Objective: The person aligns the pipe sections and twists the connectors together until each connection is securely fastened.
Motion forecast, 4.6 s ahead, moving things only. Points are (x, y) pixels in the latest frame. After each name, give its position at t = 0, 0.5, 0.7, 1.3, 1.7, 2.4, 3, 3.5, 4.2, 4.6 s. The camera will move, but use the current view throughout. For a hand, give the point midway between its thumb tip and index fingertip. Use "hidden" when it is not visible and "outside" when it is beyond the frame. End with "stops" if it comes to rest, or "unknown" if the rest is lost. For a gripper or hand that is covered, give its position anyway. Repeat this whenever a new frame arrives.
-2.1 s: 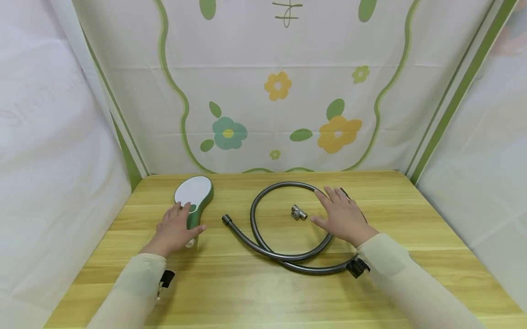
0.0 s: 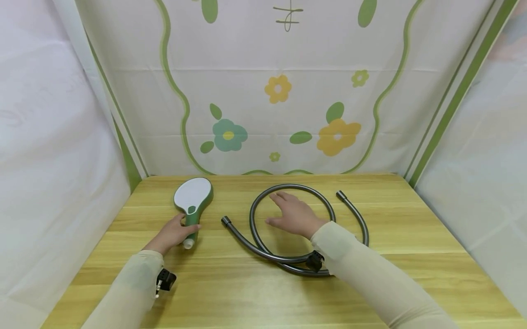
right hand: (267, 209) (257, 210) (252, 211) (238, 212) (232, 214) (227, 218) (225, 221) (223, 225) stops

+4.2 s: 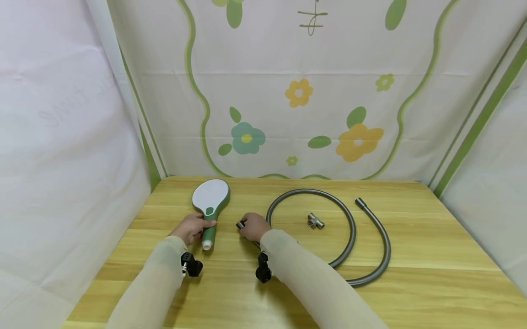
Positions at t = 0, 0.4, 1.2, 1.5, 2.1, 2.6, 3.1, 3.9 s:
green and white shower head: (211, 205) (210, 204) (204, 195) (209, 192) (214, 185) stops
left hand: (209, 221) (206, 221) (208, 214) (212, 211) (219, 206) (223, 204) (226, 201) (231, 202)
right hand: (239, 229) (239, 227) (239, 231) (239, 233) (244, 239) (247, 240) stops

